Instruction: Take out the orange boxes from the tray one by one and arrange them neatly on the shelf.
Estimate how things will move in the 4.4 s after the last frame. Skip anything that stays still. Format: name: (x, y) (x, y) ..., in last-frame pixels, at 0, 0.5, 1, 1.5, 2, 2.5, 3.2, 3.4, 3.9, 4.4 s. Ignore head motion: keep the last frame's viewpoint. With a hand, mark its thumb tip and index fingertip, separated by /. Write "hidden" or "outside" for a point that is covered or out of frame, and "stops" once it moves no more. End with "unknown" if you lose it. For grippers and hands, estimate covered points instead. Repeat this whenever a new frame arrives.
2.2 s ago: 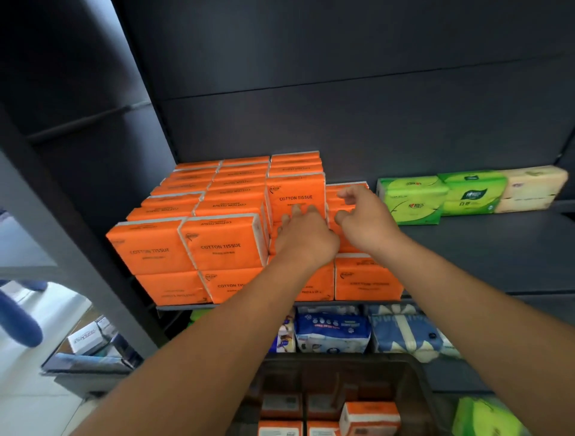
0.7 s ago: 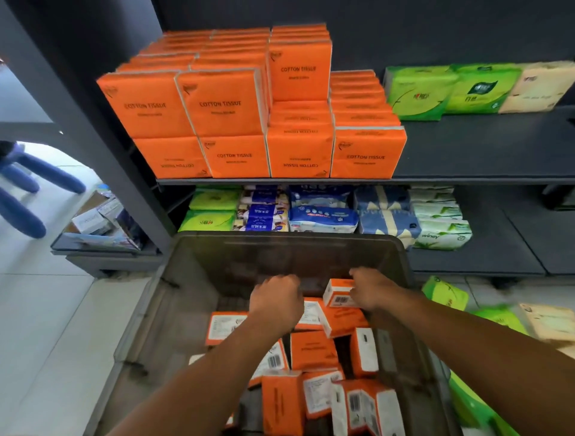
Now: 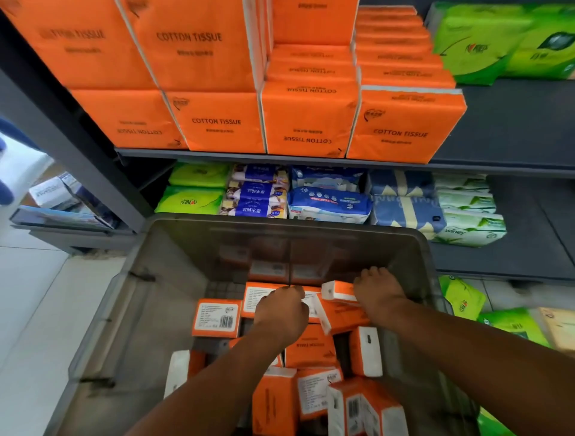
orange cotton tissue pack: (341, 291) (309, 289) (277, 266) (273, 197) (347, 46) (342, 19) (313, 18) (314, 20) (319, 16) (319, 16)
left hand: (303, 298)/(303, 290) (289, 274)/(292, 294) (252, 297)/(258, 274) (226, 232)/(219, 195) (259, 129)/(206, 39) (361, 103)/(373, 32) (352, 67)/(332, 32) (350, 68)/(329, 36) (348, 71)/(327, 63) (271, 189)/(270, 189)
right hand: (369, 295)/(365, 278) (334, 297)/(321, 272) (297, 262)/(320, 211) (319, 176)/(326, 137) (427, 14)/outside outside (356, 9)/outside (364, 17)/outside (407, 55)/(399, 31) (371, 209)/(353, 199)

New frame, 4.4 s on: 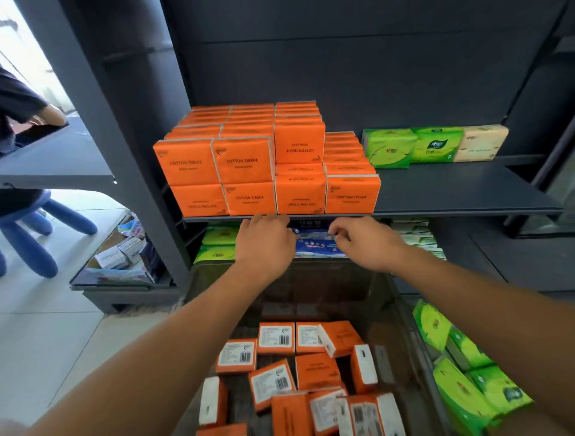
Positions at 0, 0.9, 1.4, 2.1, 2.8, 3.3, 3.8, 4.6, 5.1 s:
orange cotton tissue pack: (292, 415) (292, 415) (288, 418) (275, 342) (277, 249) (298, 198) (320, 147) (300, 150) (302, 152)
left hand: (286, 226)/(284, 228) (279, 362)/(279, 363) (271, 375)/(270, 374) (246, 332)/(245, 332) (259, 268)/(259, 249) (277, 212)/(276, 191) (302, 159)/(291, 125) (316, 181)/(310, 153) (314, 178)/(306, 164)
right hand: (338, 234)/(329, 231) (309, 378)/(304, 376) (296, 408)/(292, 387) (293, 337)/(288, 324) (302, 232)/(304, 220) (318, 179)/(321, 167) (339, 146)/(346, 125) (320, 147)/(321, 126) (335, 158)/(328, 145)

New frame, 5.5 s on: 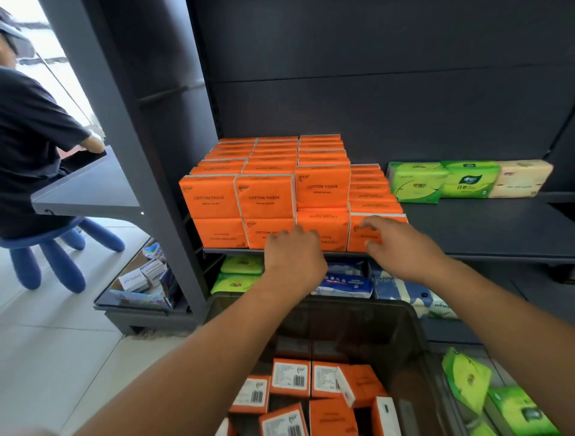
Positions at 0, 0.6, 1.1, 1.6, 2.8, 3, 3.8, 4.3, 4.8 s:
orange cotton tissue pack: (284, 423) (284, 423) (284, 423) (284, 423) (282, 430) (283, 406) (296, 290) (295, 251) (328, 213)
left hand: (312, 251)/(310, 244) (276, 345)/(274, 328) (273, 396)/(269, 386) (272, 427)/(270, 421) outside (268, 413)/(270, 410) (259, 289)/(268, 276) (256, 245)/(264, 238) (291, 224)/(286, 192)
right hand: (367, 239)/(359, 221) (346, 324)/(338, 302) (333, 389)/(325, 372) (325, 389)/(321, 384) (298, 433)/(290, 416) (302, 407)/(295, 385) (318, 278)/(317, 269) (314, 237)/(310, 228) (344, 205)/(345, 193)

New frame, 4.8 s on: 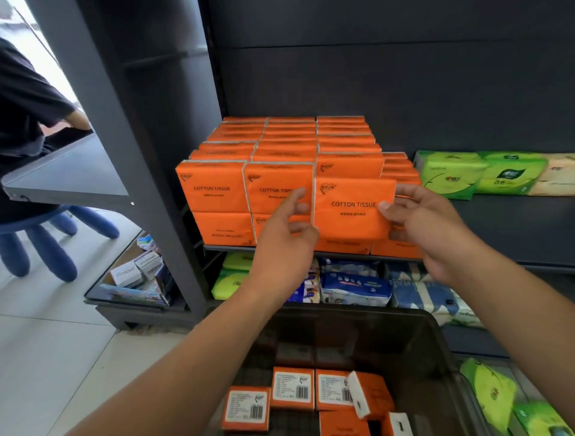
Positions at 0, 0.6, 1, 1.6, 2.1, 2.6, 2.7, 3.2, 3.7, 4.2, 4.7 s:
orange cotton tissue pack: (354, 209) (352, 189) stops
orange cotton tissue pack: (246, 408) (246, 408) (246, 408) (246, 408) (246, 408) (246, 408) (246, 408) (246, 408) (248, 403) (256, 394) (259, 404)
left hand: (315, 224)/(311, 183) (325, 248)/(338, 201) (328, 248)/(339, 202) (312, 282)/(321, 239) (266, 355)/(265, 345) (246, 393)/(242, 396) (247, 406)/(242, 403) (240, 426)/(231, 412) (255, 434)/(250, 430) (246, 413)/(255, 408) (245, 413)/(246, 405)
right hand: (380, 201)/(381, 186) (375, 186)/(381, 167) (376, 182)/(395, 155) (378, 228)/(367, 224) (351, 342)/(351, 323) (342, 417)/(334, 396) (346, 429)/(334, 406) (296, 417)/(292, 414) outside/(268, 418) (273, 430)/(270, 403) (281, 435)/(270, 409)

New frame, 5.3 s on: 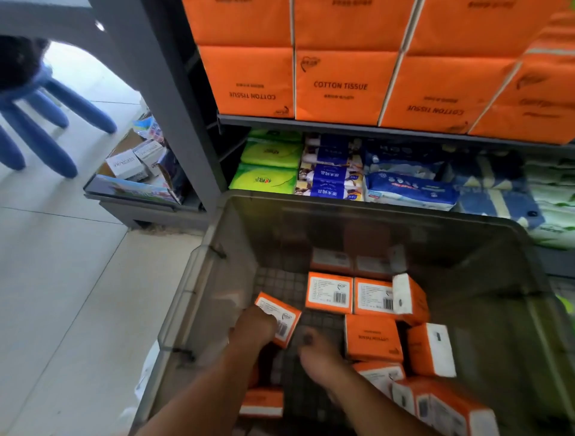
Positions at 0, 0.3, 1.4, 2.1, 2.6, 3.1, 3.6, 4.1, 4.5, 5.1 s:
orange cotton tissue pack: (278, 319) (286, 316) (306, 290) (474, 128) outside hidden outside outside outside outside
left hand: (270, 321)/(266, 316) (276, 314)/(272, 315) (278, 301)/(293, 289) (365, 169)/(358, 116) outside outside outside outside outside outside
right hand: (297, 344)/(288, 335) (290, 342)/(279, 330) (334, 305)/(330, 296) (531, 177)/(511, 119) outside outside outside outside outside outside

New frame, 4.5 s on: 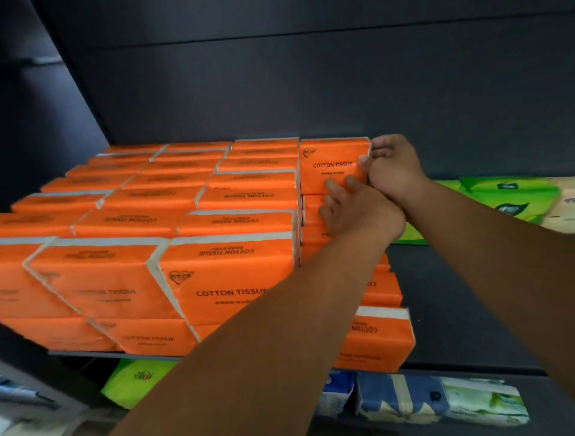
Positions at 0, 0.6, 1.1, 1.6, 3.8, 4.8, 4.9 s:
left hand: (380, 207)/(342, 174) (395, 223)/(371, 192) outside/(410, 401) outside outside outside outside
right hand: (361, 156)/(368, 145) (400, 169)/(397, 149) (424, 308)/(410, 251) outside outside outside outside

